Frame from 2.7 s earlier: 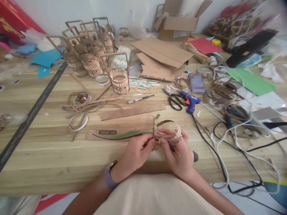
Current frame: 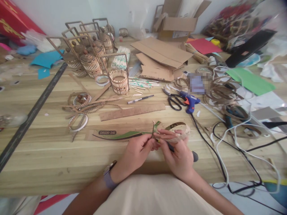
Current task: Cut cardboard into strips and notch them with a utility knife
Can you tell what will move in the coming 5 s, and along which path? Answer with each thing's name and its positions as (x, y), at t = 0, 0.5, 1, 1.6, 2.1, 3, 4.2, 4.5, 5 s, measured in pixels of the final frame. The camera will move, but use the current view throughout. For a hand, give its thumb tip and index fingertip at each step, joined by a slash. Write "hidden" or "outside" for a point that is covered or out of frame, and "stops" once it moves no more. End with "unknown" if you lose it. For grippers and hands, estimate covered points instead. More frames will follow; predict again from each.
black and yellow utility knife: (194, 156) (166, 141) (169, 142) (160, 143) (161, 144) (163, 143) (163, 142) (178, 163) (182, 148)
thin corrugated cardboard strip: (155, 130) (151, 125) (152, 125) (152, 131) (152, 131) (152, 131) stops
curled cardboard liner paper strip: (183, 126) (157, 118) (159, 117) (159, 124) (158, 126) (165, 117) (167, 118) (167, 121) (161, 121)
left hand: (155, 140)/(158, 146) (148, 131)/(151, 140) (146, 128)/(149, 139) (149, 132)/(149, 144) (149, 133)/(150, 145) (152, 137)/(149, 150) (153, 137)/(150, 149) (151, 136)/(152, 144) (150, 135)/(151, 141)
right hand: (161, 138)/(159, 140) (156, 141)/(159, 132) (163, 142)/(161, 131) (155, 144)/(152, 137) (156, 145)/(153, 138) (157, 144)/(156, 141) (157, 142)/(153, 137) (160, 137)/(156, 138) (156, 137)/(155, 133)

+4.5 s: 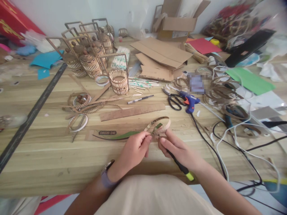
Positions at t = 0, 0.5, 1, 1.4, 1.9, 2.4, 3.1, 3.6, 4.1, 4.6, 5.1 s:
black and yellow utility knife: (178, 163) (182, 148) (192, 153) stops
thin corrugated cardboard strip: (150, 130) (152, 129) (152, 131) (152, 131) (154, 132) (154, 132) (154, 133) (155, 133) (155, 134) stops
curled cardboard liner paper strip: (167, 121) (161, 121) (162, 118) (161, 122) (168, 121) (171, 122) (176, 122) (184, 123) (185, 121) (200, 115) outside
left hand: (151, 136)/(152, 144) (150, 135)/(151, 141) (153, 138)/(154, 145) (153, 139)/(154, 145) (155, 142)/(157, 146) (155, 139)/(157, 142) (154, 139)/(156, 146) (153, 138)/(156, 146) (154, 139)/(159, 143) (152, 139)/(154, 143) (153, 139)/(153, 144)
right hand: (160, 137)/(156, 137) (156, 137)/(155, 133) (157, 135)/(156, 140) (156, 136)/(155, 137) (160, 135)/(158, 138) (159, 139)/(156, 140) (159, 140)/(157, 142) (162, 139)/(156, 140) (164, 138)/(158, 137) (195, 123)/(187, 127) outside

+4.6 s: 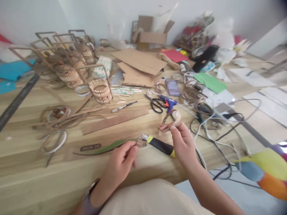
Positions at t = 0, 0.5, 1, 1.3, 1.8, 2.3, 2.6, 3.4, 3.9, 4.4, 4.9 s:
black and yellow utility knife: (161, 146) (161, 146) (161, 146) (161, 146) (161, 146) (157, 142) (162, 139) (164, 129) (163, 128) (162, 128) (170, 133)
thin corrugated cardboard strip: (141, 143) (143, 141) (149, 146) (152, 159) (121, 137) (81, 122) stops
curled cardboard liner paper strip: (175, 117) outside hidden hidden hidden hidden hidden hidden hidden hidden hidden
wide cardboard strip with green print: (110, 146) (110, 146) (110, 146) (110, 146) (110, 146) (110, 146) (115, 146) (127, 142) (127, 142) (127, 142) (121, 143)
narrow brown cardboard strip: (83, 104) (83, 104) (83, 104) (83, 104) (83, 104) (83, 104) (83, 104) (83, 104) (87, 99) (62, 79) (103, 94)
left hand: (137, 146)/(140, 149) (138, 145)/(140, 150) (142, 151)/(142, 158) (149, 157)/(143, 171) (100, 151)/(101, 163) (94, 138)/(94, 131) (104, 152)/(107, 143) (111, 126)/(114, 122) (86, 101)/(83, 98) (71, 86)/(70, 86) (92, 119)/(96, 124)
right hand: (172, 124)/(167, 128) (285, 120)/(267, 117) (243, 120)/(235, 124) (149, 159)/(150, 160) (158, 130)/(154, 127) (153, 145)/(151, 136) (158, 141)/(157, 133) (163, 130)/(161, 125) (162, 130)/(160, 124) (161, 130)/(159, 124) (146, 140)/(142, 134)

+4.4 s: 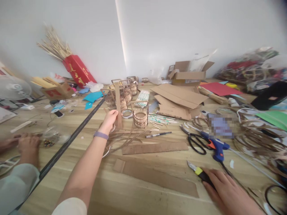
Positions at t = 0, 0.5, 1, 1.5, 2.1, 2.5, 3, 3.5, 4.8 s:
black and yellow utility knife: (205, 177) (221, 190) (219, 186) (218, 182) (215, 179) (213, 177) (206, 169) (199, 160) (199, 160)
wide cardboard strip with green print: (156, 177) (150, 174) (153, 157) (162, 159) (162, 159) (163, 161) (158, 168) (151, 169) (159, 182)
plain brown cardboard strip: (155, 148) (155, 148) (155, 148) (155, 148) (155, 148) (155, 148) (163, 145) (162, 149) (158, 173)
narrow brown cardboard strip: (118, 106) (144, 122) (164, 162) (170, 184) (169, 138) (158, 133) stops
left hand: (122, 111)/(121, 111) (134, 140)/(134, 146) (142, 169)/(142, 174) (146, 183)/(148, 183) (152, 145)/(152, 145) (153, 169)/(153, 164) (145, 148)/(146, 147) (144, 145)/(147, 147) (122, 176)/(127, 172)
right hand: (204, 179)/(200, 170) (181, 185)/(175, 174) (187, 166)/(182, 158) (212, 182)/(213, 171) (211, 181)/(212, 170) (211, 181)/(210, 170) (195, 172)/(188, 159) (185, 177)/(179, 171) (194, 181)/(193, 176)

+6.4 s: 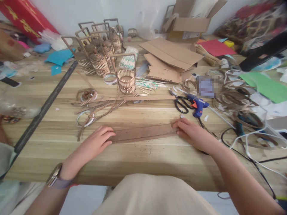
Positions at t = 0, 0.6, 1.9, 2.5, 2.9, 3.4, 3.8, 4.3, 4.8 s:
left hand: (110, 139)/(115, 137) (111, 140)/(117, 137) (106, 137)/(112, 133) (104, 136)/(110, 133) (104, 136)/(110, 134) (106, 137)/(111, 134) (106, 138)/(111, 135) (106, 138)/(111, 136) (105, 139)/(111, 137)

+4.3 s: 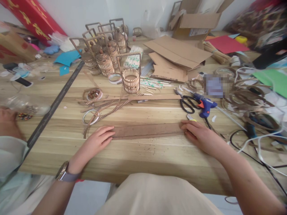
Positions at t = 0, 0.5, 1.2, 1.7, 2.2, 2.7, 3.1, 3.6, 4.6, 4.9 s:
black and clear pen: (142, 101) (142, 101) (142, 101) (142, 101) (142, 101) (142, 101) (142, 101) (146, 99) (206, 138) (176, 141)
left hand: (111, 137)/(116, 134) (110, 137)/(115, 135) (111, 136)/(116, 135) (111, 135)/(117, 135) (115, 134)/(116, 139) (136, 130)/(155, 133) (139, 127)/(162, 131) unknown
right hand: (185, 131)/(180, 131) (187, 131)/(180, 129) (187, 130)/(180, 130) (185, 130)/(181, 131) (186, 130)/(181, 130) (187, 130)/(180, 131) (186, 128)/(178, 128) (149, 107)/(148, 102) (199, 134)/(190, 130) (166, 138)/(165, 139)

